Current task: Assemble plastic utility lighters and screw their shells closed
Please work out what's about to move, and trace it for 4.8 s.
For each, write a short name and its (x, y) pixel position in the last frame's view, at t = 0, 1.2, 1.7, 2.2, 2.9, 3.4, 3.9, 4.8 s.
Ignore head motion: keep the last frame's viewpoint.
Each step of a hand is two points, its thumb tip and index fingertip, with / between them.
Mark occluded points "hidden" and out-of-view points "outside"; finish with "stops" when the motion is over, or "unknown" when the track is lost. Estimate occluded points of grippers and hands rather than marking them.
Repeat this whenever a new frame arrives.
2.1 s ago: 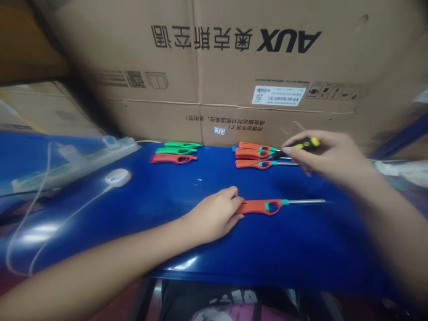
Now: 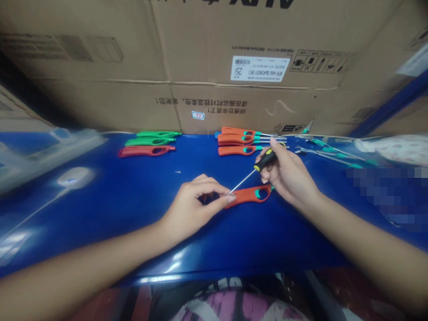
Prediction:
orange utility lighter: (253, 194) (243, 196) (248, 196) stops
black and yellow screwdriver: (259, 167) (263, 183) (263, 163) (257, 174) (255, 177) (241, 169) (239, 171) (249, 174)
left hand: (235, 198)/(234, 199) (242, 223)/(242, 224) (229, 210)/(235, 193) (230, 212)/(236, 197) (230, 211)/(236, 196) (230, 212)/(234, 197) (232, 216)/(236, 202) (231, 214)/(239, 198)
right hand: (272, 133)/(262, 156) (257, 197)/(264, 151) (256, 173)/(276, 133) (250, 185)/(269, 148) (249, 191)/(267, 153) (234, 181)/(228, 145) (248, 165)/(227, 143) (238, 184)/(231, 153)

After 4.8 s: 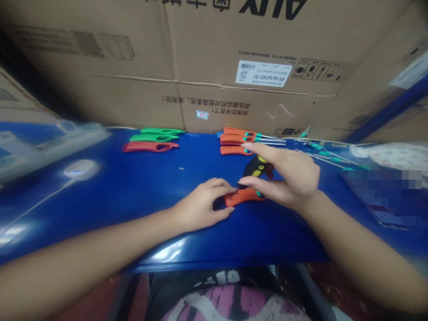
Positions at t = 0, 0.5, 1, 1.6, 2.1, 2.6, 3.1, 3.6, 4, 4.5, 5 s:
black and yellow screwdriver: (253, 169) (243, 167) (250, 169) (244, 166) (247, 167) (246, 167) (244, 173) (251, 168) (248, 170) (244, 170) (244, 176)
right hand: (242, 179)/(238, 150) (250, 164)/(235, 139) (239, 180)/(235, 157) (250, 159)/(234, 140) (238, 176)/(234, 155) (252, 165)/(237, 143) (249, 170)/(232, 156) (246, 170)/(240, 158) (246, 171)/(235, 158) (253, 165)/(232, 151) (248, 176)/(234, 167)

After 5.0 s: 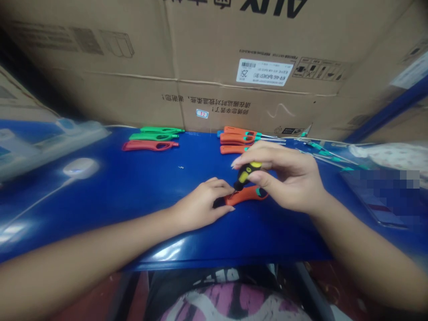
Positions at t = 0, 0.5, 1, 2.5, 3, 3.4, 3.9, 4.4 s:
black and yellow screwdriver: (244, 175) (246, 173) (247, 174) (265, 174) (270, 173) (267, 171) (281, 171) (338, 135)
left hand: (235, 209)/(239, 198) (234, 208)/(241, 197) (235, 209)/(239, 200) (238, 208)/(241, 196) (238, 209)/(242, 196) (238, 208)/(242, 195) (236, 206)/(241, 194) (228, 201)/(234, 192)
right hand: (249, 175)/(234, 166) (240, 175)/(236, 164) (234, 185)/(235, 169) (255, 169)/(234, 155) (244, 187)/(244, 162) (244, 179)/(241, 161) (254, 179)/(260, 170) (323, 132)/(330, 135)

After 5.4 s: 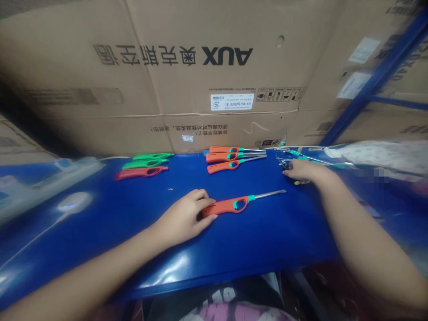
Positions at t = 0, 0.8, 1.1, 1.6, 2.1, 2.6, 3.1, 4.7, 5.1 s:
orange utility lighter: (229, 206) (229, 163) stops
black and yellow screwdriver: (298, 179) (294, 174) stops
green lighter shell half: (152, 156) (152, 156) (152, 156) (152, 156) (152, 156) (152, 156) (152, 156) (162, 150) (211, 172)
left hand: (215, 215)/(219, 205) (222, 166)/(221, 165) (217, 162)/(220, 158) (221, 167)/(223, 159) (220, 165)/(222, 159) (222, 165)/(225, 158) (214, 165)/(218, 159) (165, 152)/(158, 154) (211, 180)/(206, 180)
right hand: (282, 174)/(291, 179) (253, 169)/(246, 155) (246, 172)/(241, 159) (246, 172)/(242, 160) (247, 170)/(242, 164) (243, 172)/(238, 166) (246, 174)/(240, 170) (244, 180)/(236, 176) (240, 181)/(234, 175)

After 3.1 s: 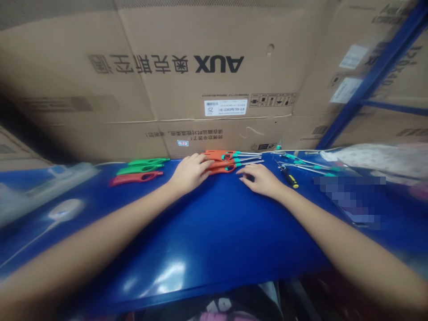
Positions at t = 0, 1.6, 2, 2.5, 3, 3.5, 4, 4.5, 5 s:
green lighter shell half: (148, 160) (157, 155) (205, 178) (225, 205) (217, 197) (216, 199) (226, 188) (223, 214) (220, 217)
green lighter shell half: hidden hidden hidden (202, 194) (216, 202) (214, 204) (212, 200) stops
left hand: (209, 170)/(213, 164) (160, 157)/(154, 159) (205, 185)/(200, 185) (233, 215)/(232, 212) (211, 204)/(211, 187) (210, 206)/(212, 196) (209, 204)/(209, 188) (210, 204)/(209, 190) (210, 207)/(211, 194)
right hand: (241, 179)/(236, 175) (239, 185)/(232, 182) (234, 187)/(228, 180) (238, 211)/(230, 207) (231, 209)/(236, 206) (230, 209)/(237, 203) (239, 184)/(244, 190) (234, 207)/(249, 207) (229, 209)/(228, 203)

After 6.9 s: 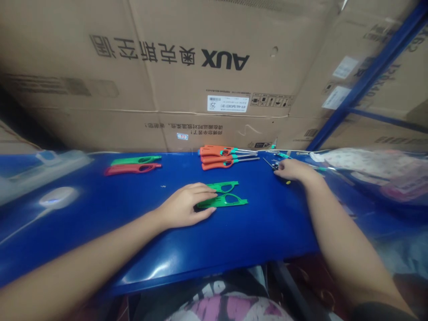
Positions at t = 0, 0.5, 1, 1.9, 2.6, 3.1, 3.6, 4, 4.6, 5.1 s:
igniter with white wires: hidden hidden hidden (293, 152) (286, 142) (229, 170) (220, 181) (219, 183) (223, 198) (224, 199)
left hand: (214, 210)/(221, 198) (213, 209)/(220, 199) (213, 209)/(220, 199) (213, 210)/(220, 199) (212, 208)/(220, 199) (208, 203)/(214, 194) (206, 194)/(204, 189) (203, 193)/(206, 186) (208, 195)/(212, 192) (210, 199)/(213, 197)
right hand: (275, 173)/(279, 176) (269, 166)/(273, 169) (296, 167)/(293, 164) (294, 156)/(291, 155) (289, 146)/(287, 149) (238, 176)/(233, 178) (231, 186)/(226, 181) (231, 186)/(230, 186) (235, 200)/(237, 200) (237, 198)/(237, 201)

